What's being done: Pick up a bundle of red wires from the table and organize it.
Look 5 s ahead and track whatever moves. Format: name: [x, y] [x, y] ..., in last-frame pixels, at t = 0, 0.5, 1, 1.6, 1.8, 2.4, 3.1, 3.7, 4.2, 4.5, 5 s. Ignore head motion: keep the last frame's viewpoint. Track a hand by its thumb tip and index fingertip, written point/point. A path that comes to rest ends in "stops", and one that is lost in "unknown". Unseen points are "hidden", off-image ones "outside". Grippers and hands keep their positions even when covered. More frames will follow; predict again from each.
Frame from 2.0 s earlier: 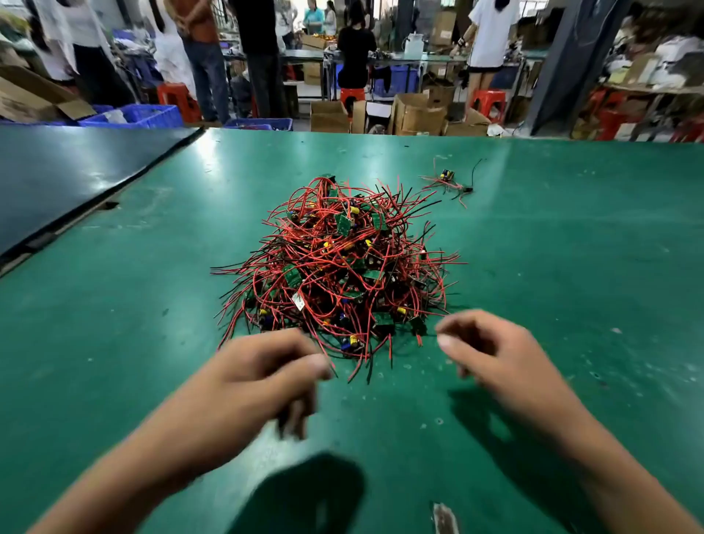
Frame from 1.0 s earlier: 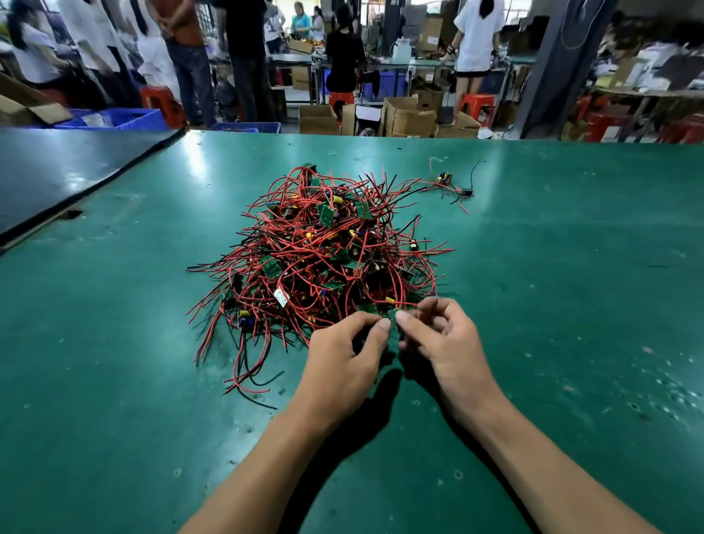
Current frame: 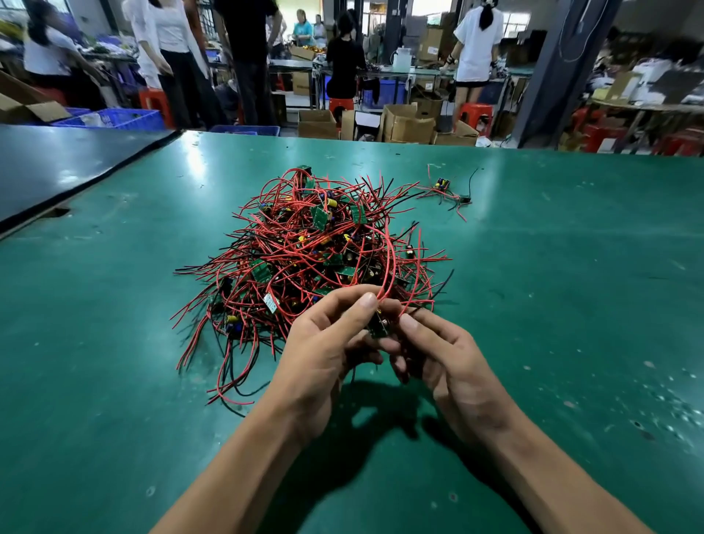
small circuit board with red and black wires: [381, 326] [403, 342] [405, 356] [401, 366] [404, 367] [407, 381] [399, 380] [392, 367] [401, 367] [408, 382] [406, 384]
left hand: [379, 303]/[388, 294] [395, 330]/[397, 326] [409, 366]/[418, 355] [403, 348]/[420, 363] [405, 350]/[417, 362] [417, 362]/[425, 377] [411, 362]/[423, 377] [403, 349]/[416, 362] [404, 348]/[420, 359] [416, 364]/[427, 377] [417, 367]/[426, 378]
right hand: [402, 321]/[376, 311] [403, 316]/[394, 316] [403, 321]/[388, 330] [396, 334]/[383, 337] [394, 328]/[388, 338] [428, 296]/[426, 311] [452, 288]/[472, 311] [457, 280]/[469, 298] [398, 322]/[395, 329] [429, 302]/[430, 309] [453, 293]/[448, 302]

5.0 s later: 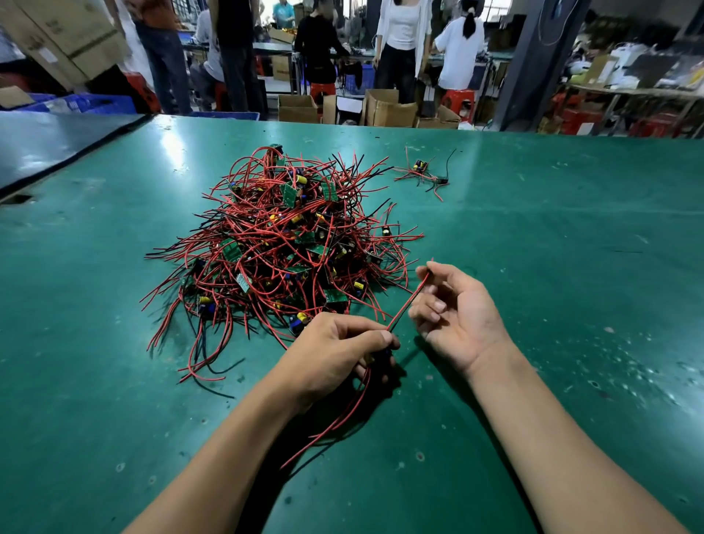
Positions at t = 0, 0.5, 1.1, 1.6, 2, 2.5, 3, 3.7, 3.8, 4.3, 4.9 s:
small circuit board with red and black wires: [376, 355] [380, 341] [354, 284] [382, 300] [379, 326] [377, 330] [370, 335] [370, 342] [372, 345] [370, 339] [368, 338]
left hand: [387, 337]/[395, 348] [382, 320]/[393, 329] [343, 275]/[344, 279] [366, 296]/[381, 306] [381, 318]/[376, 313] [373, 328]/[384, 321] [374, 316]/[390, 324] [371, 334]/[390, 341] [375, 334]/[391, 341] [373, 324]/[386, 333] [376, 312]/[387, 333]
right hand: [421, 266]/[416, 275] [410, 264]/[392, 283] [370, 286]/[366, 304] [394, 278]/[386, 290] [375, 298]/[372, 303] [373, 304]/[375, 307] [369, 305]/[362, 308] [363, 317]/[356, 319] [365, 314]/[357, 319] [389, 289]/[384, 288] [373, 301]/[360, 302]

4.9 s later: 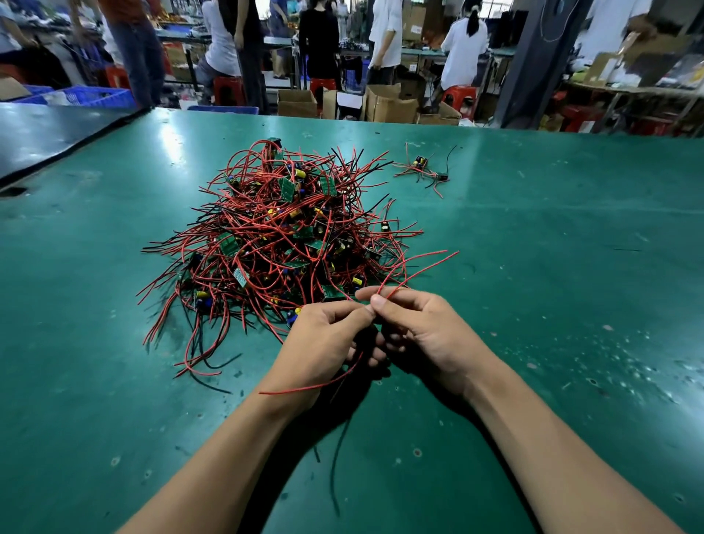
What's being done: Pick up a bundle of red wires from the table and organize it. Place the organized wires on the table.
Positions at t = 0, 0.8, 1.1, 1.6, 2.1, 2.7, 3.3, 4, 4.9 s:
small circuit board with red and black wires: [366, 335] [376, 348] [376, 350] [368, 315] [440, 309] [478, 324] [521, 308] stops
small circuit board with red and black wires: hidden hidden hidden hidden hidden hidden hidden [343, 224] [348, 255]
left hand: [375, 309]/[385, 330] [391, 324]/[399, 339] [394, 329]/[399, 343] [362, 285]/[380, 296] [358, 288]/[370, 291] [346, 295]/[355, 305] [334, 287]/[338, 293] [330, 278]/[338, 290] [318, 264]/[350, 286]
right hand: [371, 298]/[359, 299] [429, 260]/[427, 280] [430, 263]/[430, 280] [355, 287]/[373, 307] [433, 313]/[431, 307] [418, 307]/[433, 304] [353, 254]/[355, 246] [345, 227]/[345, 220] [348, 255]/[362, 254]

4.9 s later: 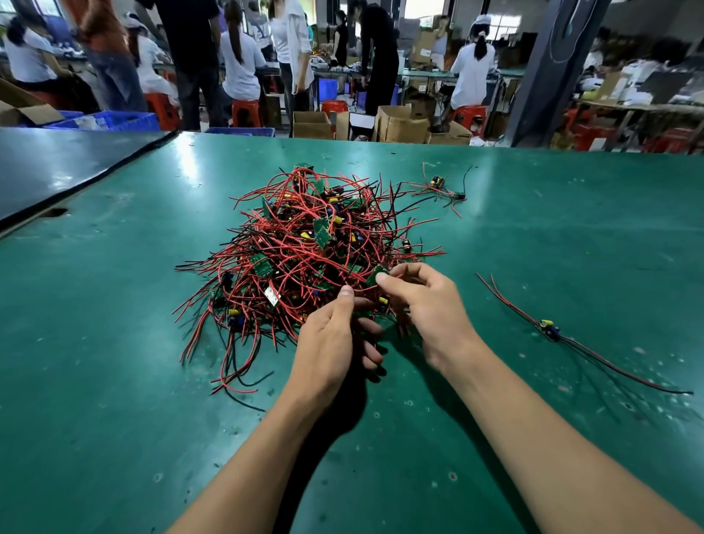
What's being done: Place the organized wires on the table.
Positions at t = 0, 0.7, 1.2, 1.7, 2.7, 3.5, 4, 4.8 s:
small circuit board with red and black wires: [376, 276] [403, 329] [392, 329] [414, 350] [411, 363] [409, 367] [401, 356] [396, 357]
left hand: [349, 285]/[379, 306] [401, 311]/[402, 316] [408, 328]/[400, 319] [424, 337]/[423, 338] [417, 344]/[424, 358] [419, 347]/[424, 362] [411, 340]/[418, 354] [412, 338]/[419, 355]
right hand: [377, 276]/[390, 275] [402, 329]/[395, 314] [409, 329]/[397, 316] [424, 316]/[421, 316] [432, 295]/[428, 301] [460, 283]/[452, 292] [443, 294]/[434, 294] [442, 290]/[443, 292]

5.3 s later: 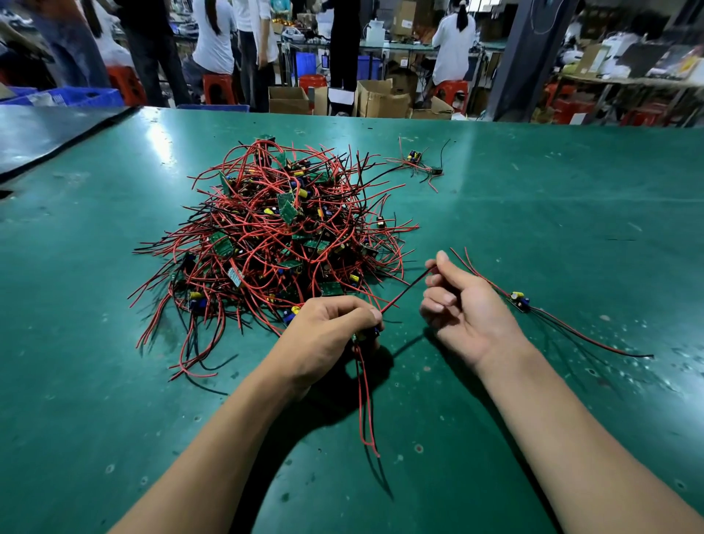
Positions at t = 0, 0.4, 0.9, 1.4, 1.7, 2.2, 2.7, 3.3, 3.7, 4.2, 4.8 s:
small circuit board with red and black wires: [366, 333] [366, 335] [366, 332] [364, 329] [371, 331] [371, 328] [380, 288] [400, 274] [404, 316] [390, 328] [390, 345]
left hand: [381, 316]/[387, 331] [381, 316]/[386, 332] [382, 315]/[388, 330] [376, 309]/[382, 324] [382, 316]/[390, 331] [379, 308]/[385, 320] [379, 280]/[379, 275] [377, 298]/[382, 281] [397, 313]/[385, 308] [391, 313]/[400, 313] [398, 334]/[401, 341]
right hand: [432, 258]/[432, 269] [439, 252]/[439, 271] [447, 249]/[453, 272] [407, 270]/[390, 276] [420, 257]/[413, 267] [453, 244]/[446, 258] [367, 307]/[372, 315] [412, 274]/[391, 269] [396, 284]/[390, 285] [379, 292]/[363, 298] [420, 274]/[406, 282]

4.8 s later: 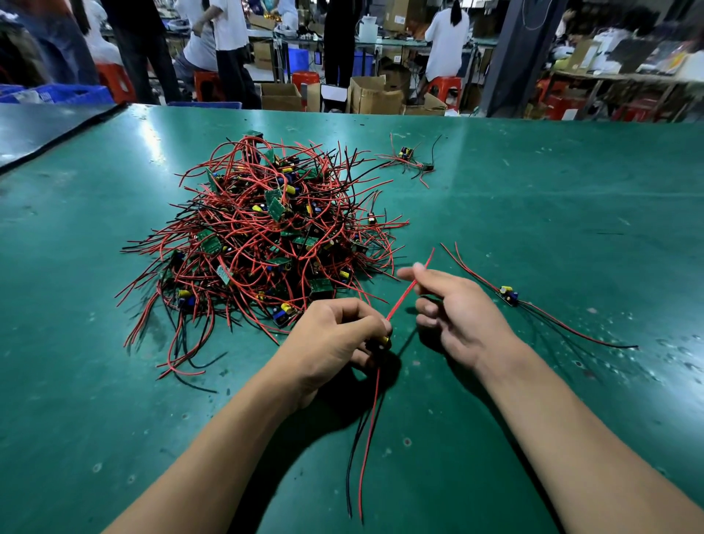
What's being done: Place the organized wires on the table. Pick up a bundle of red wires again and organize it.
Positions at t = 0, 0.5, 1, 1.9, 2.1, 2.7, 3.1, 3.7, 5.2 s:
small circuit board with red and black wires: [380, 340] [372, 342] [371, 335] [374, 348] [375, 350] [373, 322] [373, 294] [437, 292] [482, 282]
left hand: [387, 329]/[389, 336] [384, 326]/[385, 334] [375, 316]/[373, 329] [388, 332]/[380, 341] [388, 333]/[381, 341] [350, 273]/[379, 304] [329, 260]/[371, 274] [360, 286]/[379, 304] [396, 323]/[401, 326]
right hand: [409, 269]/[396, 277] [428, 259]/[424, 268] [368, 290]/[359, 307] [431, 252]/[424, 268] [426, 267]/[445, 278] [432, 243]/[408, 268] [361, 301]/[381, 291] [433, 295]/[442, 278] [378, 306]/[383, 266]

